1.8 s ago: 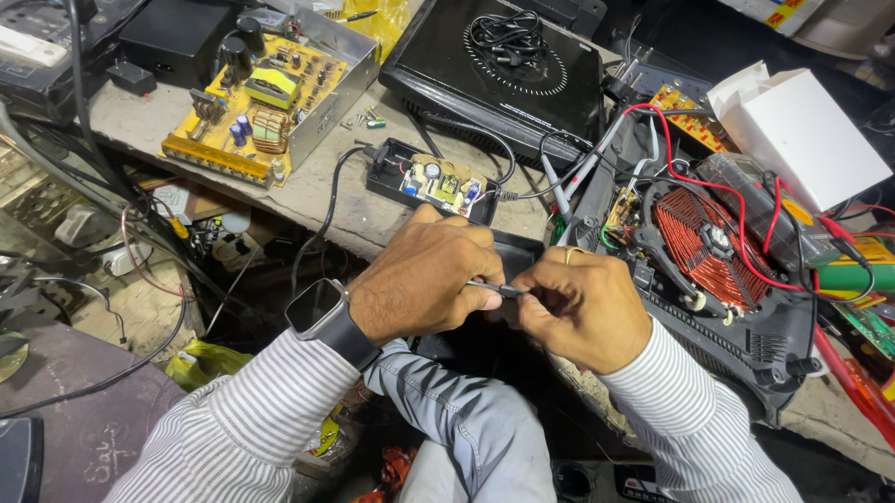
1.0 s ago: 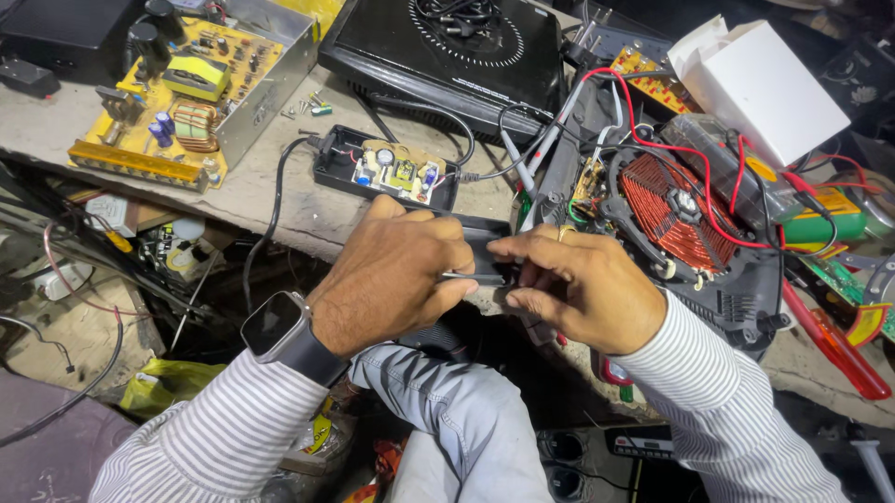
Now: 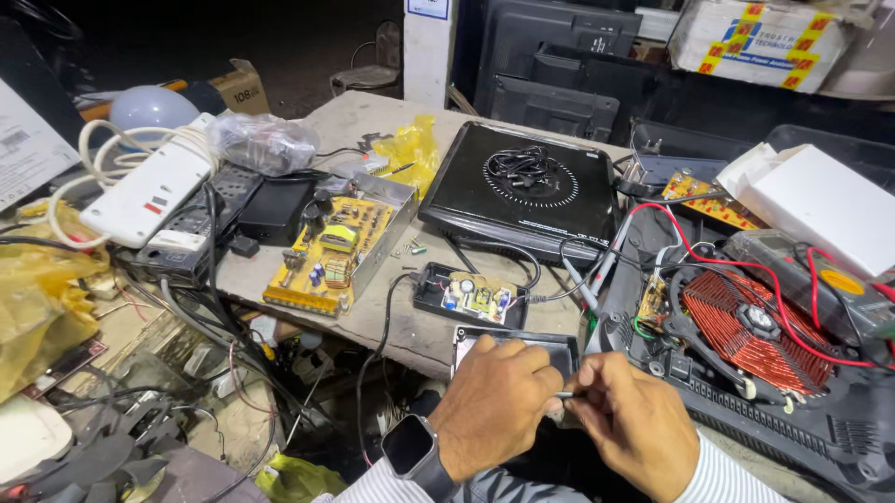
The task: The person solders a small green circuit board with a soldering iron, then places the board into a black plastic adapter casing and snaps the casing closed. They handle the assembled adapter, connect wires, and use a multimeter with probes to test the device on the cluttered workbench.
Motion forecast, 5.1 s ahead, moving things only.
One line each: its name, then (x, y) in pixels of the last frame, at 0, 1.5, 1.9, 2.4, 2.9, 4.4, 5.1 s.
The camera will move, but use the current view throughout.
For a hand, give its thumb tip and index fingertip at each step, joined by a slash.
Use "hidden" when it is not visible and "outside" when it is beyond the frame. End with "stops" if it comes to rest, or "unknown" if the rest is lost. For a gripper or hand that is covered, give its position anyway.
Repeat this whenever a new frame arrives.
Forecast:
black plastic adapter casing lid: (523, 354) (591, 394) (587, 396) (578, 391) (582, 376) (549, 379) (555, 380)
left hand: (558, 406)/(547, 397) (607, 424)/(612, 401) (583, 424)/(621, 409) (564, 401)/(586, 392) (572, 400)/(585, 383) (552, 405)/(551, 378) (555, 408)/(553, 377)
right hand: (572, 403)/(585, 372) (608, 408)/(591, 362) (608, 399)/(594, 361) (600, 392)/(590, 355) (593, 384)/(588, 345) (571, 406)/(575, 368) (575, 409)/(579, 370)

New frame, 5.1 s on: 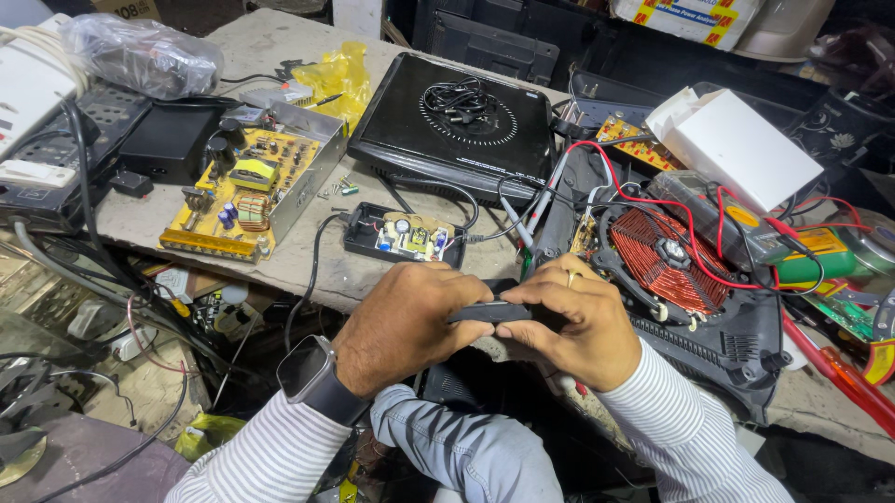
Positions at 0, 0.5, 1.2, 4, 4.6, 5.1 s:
black plastic adapter casing lid: (485, 307) (480, 321) (483, 321) (444, 295) (418, 271) (437, 272)
small white glue bottle with red tip: hidden hidden hidden hidden (485, 297) (520, 280)
left hand: (486, 333)/(483, 305) (484, 348)/(476, 317) (487, 344)/(469, 323) (449, 322)/(440, 299) (425, 286)/(415, 261) (441, 290)/(427, 270)
right hand: (504, 334)/(509, 297) (508, 324)/(508, 319) (506, 324)/(505, 323) unknown

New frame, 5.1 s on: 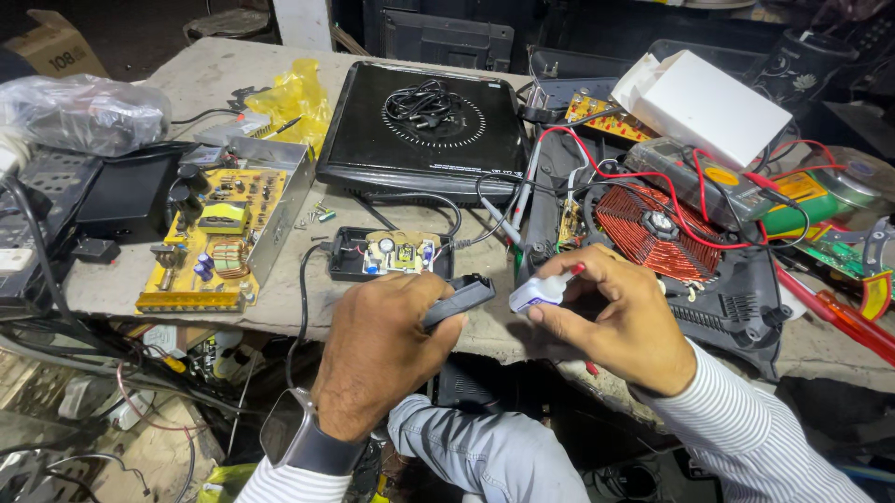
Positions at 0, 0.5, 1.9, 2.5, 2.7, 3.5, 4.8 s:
black plastic adapter casing lid: (453, 302) (459, 300) (462, 300) (463, 300) (463, 299) (404, 236) (416, 304)
small white glue bottle with red tip: (540, 292) (519, 280) (493, 278) (488, 281) (488, 280) (641, 265) (618, 408)
left hand: (460, 320)/(442, 301) (463, 318)/(445, 297) (464, 320)/(444, 295) (461, 319)/(443, 297) (464, 322)/(443, 301) (424, 275)/(403, 250) (565, 376)/(550, 339)
right hand: (536, 313)/(543, 270) (524, 298)/(512, 263) (525, 280)/(490, 261) (532, 280)/(486, 264) (532, 281)/(485, 265) (633, 285)/(638, 243) (619, 433)/(631, 398)

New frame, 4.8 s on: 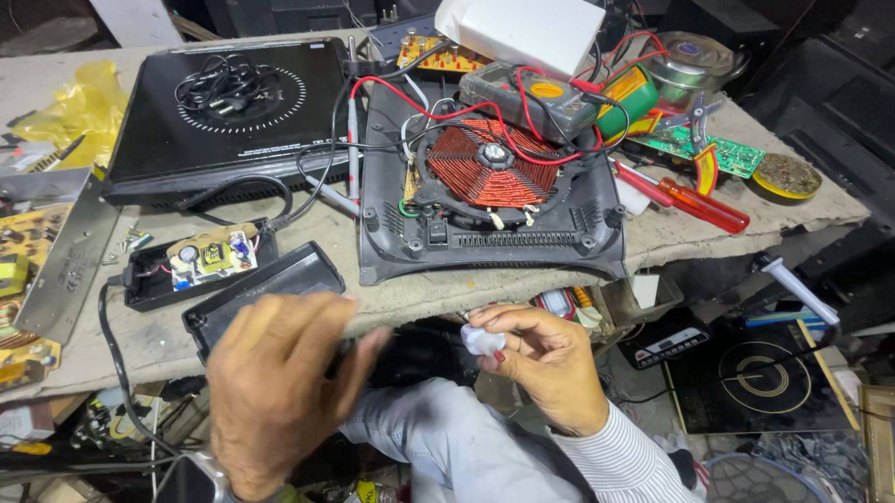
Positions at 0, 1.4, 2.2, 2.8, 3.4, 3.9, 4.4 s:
small white glue bottle with red tip: (482, 341) (453, 399) (418, 393) hidden hidden hidden hidden
left hand: (384, 332)/(352, 302) (407, 383)/(409, 376) (401, 385)/(399, 379) (367, 357)/(361, 357) (371, 396)/(364, 385) (381, 381)/(371, 377) unknown
right hand: (488, 363)/(492, 327) (475, 418)/(472, 397) (463, 445)/(491, 382) (393, 457)/(384, 405) (457, 449)/(441, 398) (518, 466)/(498, 408) (474, 418)/(469, 400)

